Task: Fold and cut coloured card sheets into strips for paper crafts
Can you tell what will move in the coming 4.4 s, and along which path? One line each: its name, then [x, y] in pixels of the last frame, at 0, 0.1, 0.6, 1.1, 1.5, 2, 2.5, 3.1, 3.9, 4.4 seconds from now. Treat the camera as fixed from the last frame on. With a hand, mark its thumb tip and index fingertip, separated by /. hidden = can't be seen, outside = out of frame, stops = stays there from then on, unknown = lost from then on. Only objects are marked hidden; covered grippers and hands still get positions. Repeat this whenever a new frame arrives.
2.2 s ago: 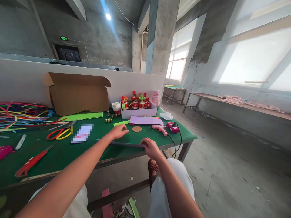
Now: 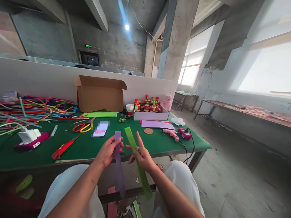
purple card strip: [119, 165] [118, 170] [120, 170] [114, 169] [117, 172] [118, 172] [112, 162] [112, 165] [113, 166] [114, 167]
lime green card strip: [138, 162] [138, 167] [138, 175] [139, 167] [143, 169] [138, 181] [132, 166] [132, 168] [133, 169] [134, 172]
left hand: [124, 137]/[123, 139] [123, 136]/[122, 138] [134, 148]/[127, 150] [132, 145]/[128, 149] [134, 146]/[129, 149] [134, 147]/[128, 149] [122, 139]/[116, 142] [125, 141]/[120, 143] [127, 142]/[123, 144] [128, 143]/[124, 145]
right hand: [131, 150]/[134, 133] [129, 154]/[133, 136] [130, 149]/[131, 155] [133, 146]/[134, 152] [132, 147]/[133, 153] [127, 152]/[125, 161] [177, 132]/[173, 131] [177, 140]/[176, 136] stops

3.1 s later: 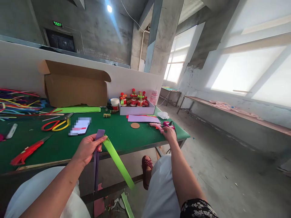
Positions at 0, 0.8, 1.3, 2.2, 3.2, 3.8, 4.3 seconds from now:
purple card strip: [96, 162] [97, 163] [98, 164] [100, 158] [88, 152] [83, 162] [104, 147]
lime green card strip: [118, 162] [119, 163] [121, 165] [126, 157] [114, 149] [120, 135] [128, 140]
left hand: [110, 136]/[105, 139] [112, 137]/[108, 140] [113, 138]/[109, 140] [106, 133]/[102, 135] [93, 128]/[88, 130] [96, 134]/[91, 134] [103, 148]/[109, 140]
right hand: [162, 132]/[162, 129] [162, 131]/[160, 129] [162, 131]/[160, 129] [119, 151]/[121, 155] [115, 155]/[119, 160] [140, 133]/[145, 139] [147, 136]/[148, 138]

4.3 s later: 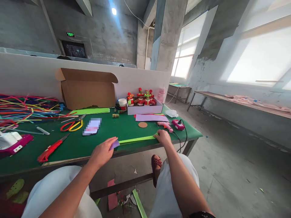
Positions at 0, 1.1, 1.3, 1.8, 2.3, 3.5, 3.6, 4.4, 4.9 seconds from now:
purple card strip: [113, 146] [118, 153] [118, 152] [118, 152] [130, 150] [117, 164] [116, 164] [136, 148] [139, 144]
lime green card strip: [135, 140] [135, 141] [135, 141] [135, 141] [136, 141] [137, 140] [137, 140] [141, 139] [132, 134]
left hand: [112, 147]/[118, 140] [109, 155]/[119, 144] [109, 155]/[118, 145] [109, 154]/[119, 145] [123, 149]/[129, 140] [110, 144]/[115, 134] [112, 141]/[117, 132] [126, 139]/[125, 134] [117, 135]/[119, 139]
right hand: [155, 136]/[156, 138] [129, 149]/[131, 139] [140, 144]/[141, 137] [134, 143]/[138, 133] [130, 146]/[127, 140] [111, 160]/[108, 157] [110, 160]/[107, 165] [134, 135]/[131, 142] [137, 131]/[133, 139]

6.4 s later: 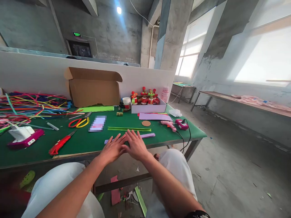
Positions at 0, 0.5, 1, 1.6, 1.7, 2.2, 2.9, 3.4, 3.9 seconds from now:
left hand: [125, 148]/[128, 138] [119, 152]/[117, 138] [110, 154]/[109, 140] [106, 155]/[109, 140] [106, 155]/[109, 140] [113, 154]/[112, 136] [118, 155]/[119, 140] [109, 156]/[109, 141] [107, 156]/[109, 141]
right hand: [125, 142]/[126, 132] [137, 140]/[143, 133] [132, 137]/[140, 125] [124, 144]/[127, 136] [132, 143]/[135, 135] [142, 141]/[147, 133] [144, 140]/[147, 133] [125, 142]/[132, 132] [127, 145]/[130, 136]

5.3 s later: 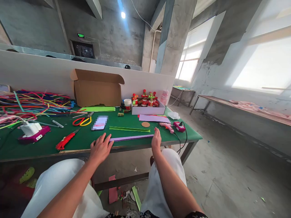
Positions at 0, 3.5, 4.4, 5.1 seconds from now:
purple card strip: [130, 138] [130, 140] [138, 138] [131, 139]
right hand: [158, 130]/[154, 126] [145, 127]/[141, 132] [121, 132]/[123, 127] [140, 133]/[142, 129]

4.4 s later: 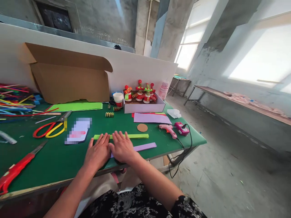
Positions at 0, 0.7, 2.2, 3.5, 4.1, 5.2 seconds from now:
purple card strip: [134, 149] [125, 151] [128, 150] [128, 149] [126, 150] [121, 151]
lime green card strip: [122, 136] [122, 136] [126, 139] [128, 138] [128, 138] [125, 139]
left hand: [109, 144]/[110, 136] [109, 142]/[109, 135] [101, 147]/[102, 139] [115, 167]/[114, 152] [104, 175]/[103, 156] [103, 176]/[102, 158]
right hand: [110, 143]/[114, 134] [136, 141]/[139, 133] [119, 148]/[121, 137] [130, 162]/[133, 146] [146, 152]/[150, 141] [139, 135]/[140, 137]

